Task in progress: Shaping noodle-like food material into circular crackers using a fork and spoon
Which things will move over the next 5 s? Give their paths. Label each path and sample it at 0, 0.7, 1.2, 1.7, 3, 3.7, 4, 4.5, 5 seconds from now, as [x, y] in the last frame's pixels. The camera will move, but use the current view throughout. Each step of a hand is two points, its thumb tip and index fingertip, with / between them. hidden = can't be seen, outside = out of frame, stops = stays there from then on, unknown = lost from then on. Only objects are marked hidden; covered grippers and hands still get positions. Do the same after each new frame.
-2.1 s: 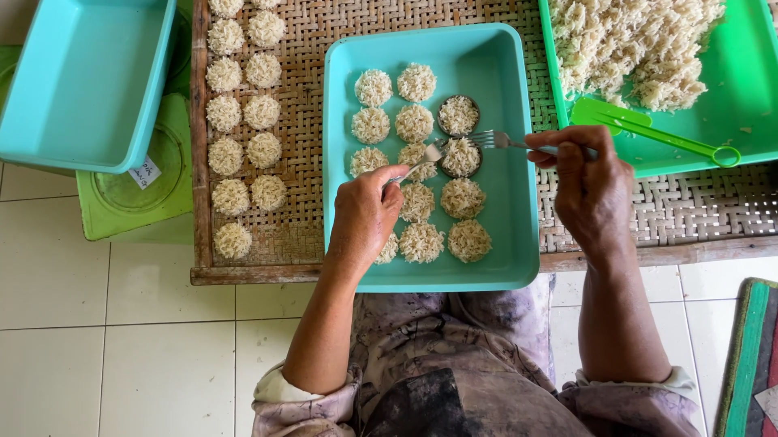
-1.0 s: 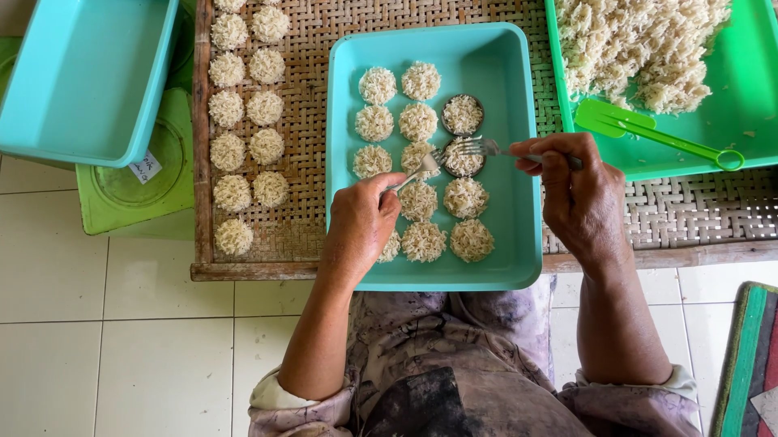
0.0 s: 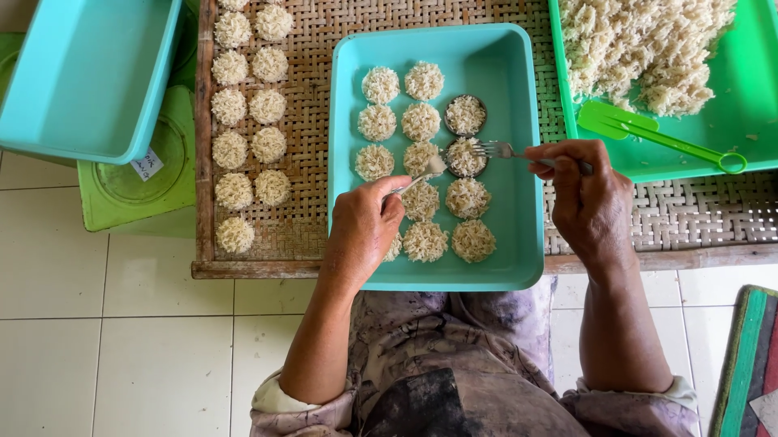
metal fork: [529, 155] [533, 145] [531, 151] [542, 156] [729, 104] [697, 82] [690, 64] [707, 46] [739, 56]
metal fork: [405, 187] [416, 184] [412, 175] [413, 187] [423, 171] [425, 176] [426, 173] [419, 178] [404, 157]
left hand: [395, 202]/[411, 183] [409, 198]/[424, 180] [406, 188]/[420, 168] [409, 204]/[414, 179] [415, 191]/[422, 162] [414, 195]/[426, 171] [418, 196]/[426, 170] [412, 198]/[422, 172] [401, 173]/[403, 146]
right hand: [562, 151]/[549, 157] [562, 140]/[551, 145] [563, 145]/[552, 151] [584, 154]/[580, 151] outside [755, 66]/[743, 76] [739, 56]/[729, 62] [763, 52]/[755, 55] outside

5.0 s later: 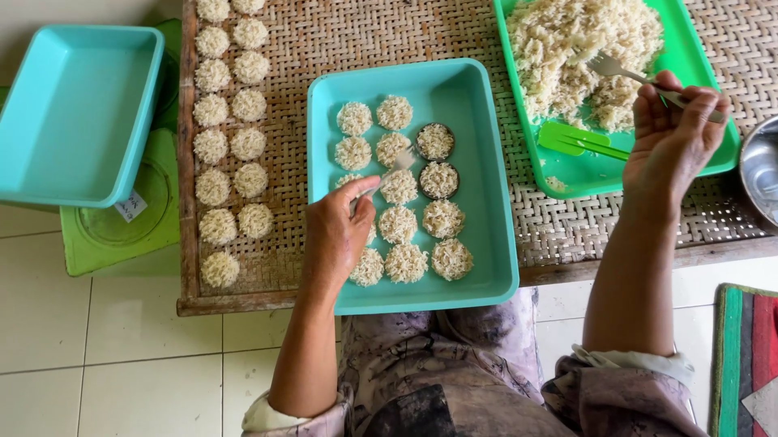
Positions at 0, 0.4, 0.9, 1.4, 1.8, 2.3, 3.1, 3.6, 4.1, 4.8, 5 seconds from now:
metal fork: [649, 83] [488, 132] [464, 144] [484, 143] [473, 137] [477, 140] [491, 136] [477, 145] [483, 141] [480, 131] [482, 128]
metal fork: [373, 187] [378, 156] [391, 176] [382, 179] [373, 180] [399, 169] [378, 181] [376, 183] [382, 178] [379, 176] [373, 179]
left hand: [371, 202]/[371, 177] [370, 175]/[378, 151] [385, 190]/[397, 171] [373, 194]/[386, 174] [366, 192]/[377, 173] [395, 180]/[405, 161] [373, 195]/[387, 177] [371, 195]/[385, 177] [375, 190]/[389, 172] [375, 190]/[388, 172] [369, 193]/[383, 175]
right hand: [716, 93]/[700, 93] [522, 123]/[507, 129] [480, 152]/[471, 158] [520, 136]/[506, 142] [514, 125]/[497, 135] [505, 134]/[495, 145] [534, 125]/[517, 134] [507, 132]/[498, 144] [518, 125]/[505, 135] [509, 120]/[499, 130] [515, 114]/[503, 126]

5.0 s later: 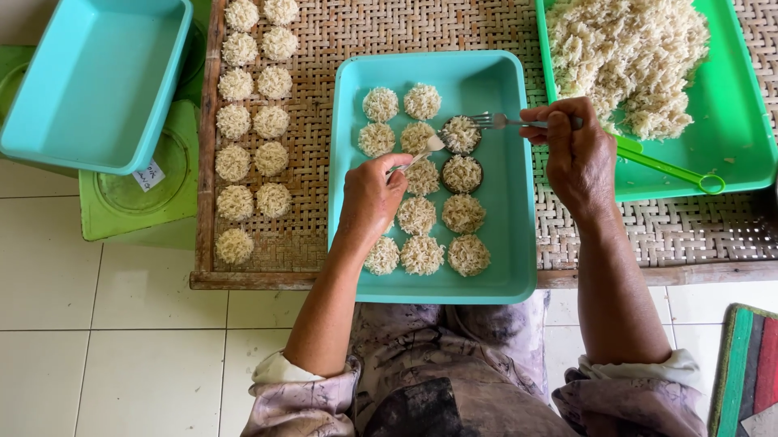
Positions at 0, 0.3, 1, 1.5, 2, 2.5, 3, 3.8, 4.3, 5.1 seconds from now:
metal fork: [523, 123] [505, 120] [500, 139] [492, 125] [506, 118] [521, 129] [538, 126] [690, 75] [588, 98] [505, 119]
metal fork: [405, 165] [409, 161] [401, 161] [404, 161] [421, 148] [415, 149] [425, 143] [420, 147] [402, 131] [408, 152]
left hand: [400, 178]/[414, 162] [402, 176]/[416, 158] [396, 172]/[408, 154] [404, 174]/[416, 159] [420, 160]/[431, 144] [412, 163]/[423, 147] [421, 159]/[433, 142] [420, 166]/[423, 141] [396, 147]/[401, 124] [405, 165]/[417, 148]
right hand: [559, 110]/[545, 122] [533, 107]/[523, 118] [527, 128]/[518, 137] [511, 115]/[503, 124] [535, 107]/[523, 114] [553, 121]/[540, 131] [576, 108]/[560, 117] [751, 74]/[743, 76] [661, 84]/[643, 89] [545, 104]/[529, 117]

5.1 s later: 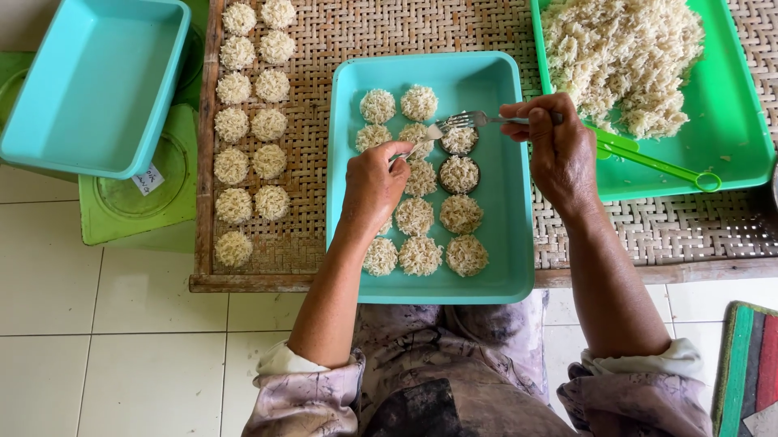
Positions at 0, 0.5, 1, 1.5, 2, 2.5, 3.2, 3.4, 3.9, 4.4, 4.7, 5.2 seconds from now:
metal fork: [500, 119] [525, 128] [523, 125] [496, 126] [528, 129] [514, 135] [525, 111] [451, 141] [401, 174] [386, 188] [377, 192] [370, 196]
metal fork: [405, 152] [425, 153] [398, 147] [410, 148] [410, 154] [410, 158] [413, 146] [427, 149] [415, 157] [400, 177] [390, 182] [382, 185]
left hand: [402, 165]/[413, 148] [422, 163]/[433, 148] [397, 160]/[405, 144] [406, 160]/[415, 145] [409, 169]/[421, 154] [409, 171]/[420, 156] [405, 163]/[417, 144] [435, 143]/[436, 158] [404, 166]/[407, 179] [388, 185]/[392, 184] [376, 190]/[383, 189] [366, 192]/[375, 194]
right hand: [538, 104]/[523, 117] [569, 119]/[550, 127] [561, 115]/[545, 123] [522, 117]/[512, 125] [562, 121]/[547, 128] [546, 128]/[532, 136] [552, 134]/[537, 143] [463, 180]/[454, 180] [509, 160]/[490, 143] [462, 177]/[481, 145] [452, 180]/[475, 145] [458, 172]/[479, 140]

